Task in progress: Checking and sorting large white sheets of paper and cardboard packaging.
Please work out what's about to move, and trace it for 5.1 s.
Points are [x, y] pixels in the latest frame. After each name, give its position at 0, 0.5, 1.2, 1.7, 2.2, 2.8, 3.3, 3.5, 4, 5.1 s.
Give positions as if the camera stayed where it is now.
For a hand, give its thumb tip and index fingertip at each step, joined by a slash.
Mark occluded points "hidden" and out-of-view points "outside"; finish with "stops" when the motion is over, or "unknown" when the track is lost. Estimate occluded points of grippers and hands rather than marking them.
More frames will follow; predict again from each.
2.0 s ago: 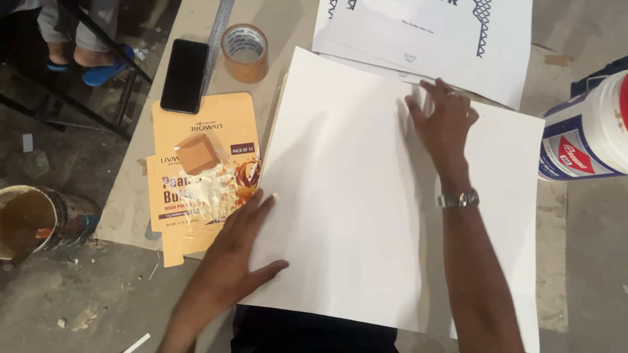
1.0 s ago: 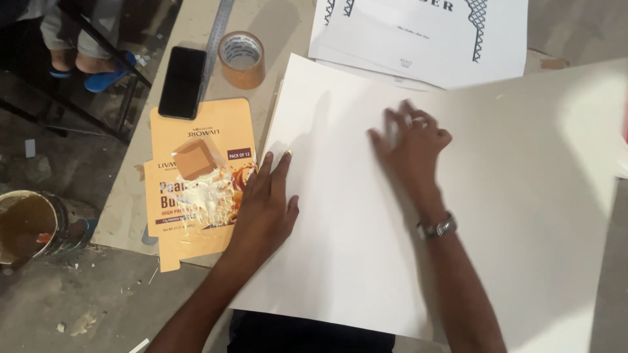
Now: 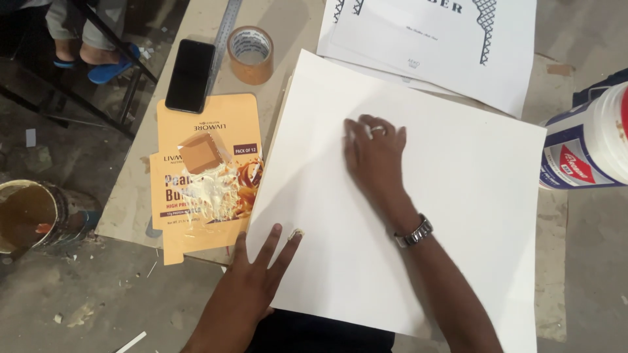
large white paper sheet: [400, 211] [399, 206] [402, 198] stops
left hand: [269, 312]/[300, 233] [271, 159]/[271, 126] [299, 78]/[306, 59] [294, 74]/[302, 65] [293, 86]/[301, 81] [259, 205]/[271, 198] [231, 304]/[245, 303] [243, 270]/[251, 264] [224, 288]/[245, 272] [295, 84]/[306, 76]
right hand: [353, 142]/[349, 124] [328, 162]/[328, 151] [329, 167]/[329, 151] [330, 168]/[329, 152] [330, 167]/[330, 153] [332, 165]/[334, 152] [336, 166]/[337, 153] [338, 165]/[338, 154] [337, 163]/[337, 151] [324, 176]/[331, 149]

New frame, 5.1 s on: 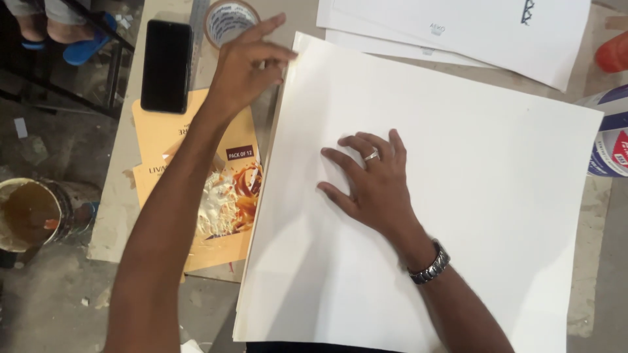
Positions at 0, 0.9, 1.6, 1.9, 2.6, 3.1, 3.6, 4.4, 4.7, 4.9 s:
large white paper sheet: [417, 211] [417, 211] [412, 209] [407, 207] [493, 55] outside outside outside outside outside
left hand: [278, 65]/[290, 54] [244, 352]/[248, 309] [315, 321]/[336, 291] [309, 343]/[318, 275] [359, 343]/[373, 314] [355, 317]/[347, 279] [346, 298]/[344, 278] [349, 294]/[347, 278] [350, 298]/[350, 280] [350, 307]/[346, 278]
right hand: [321, 188]/[327, 154] [329, 184]/[333, 155] [345, 243]/[340, 216] outside/[349, 286] [433, 156]/[423, 129] [419, 23]/[435, 16] [390, 23]/[399, 26] [395, 23]/[407, 20] [381, 37]/[395, 9] [387, 14]/[387, 1]

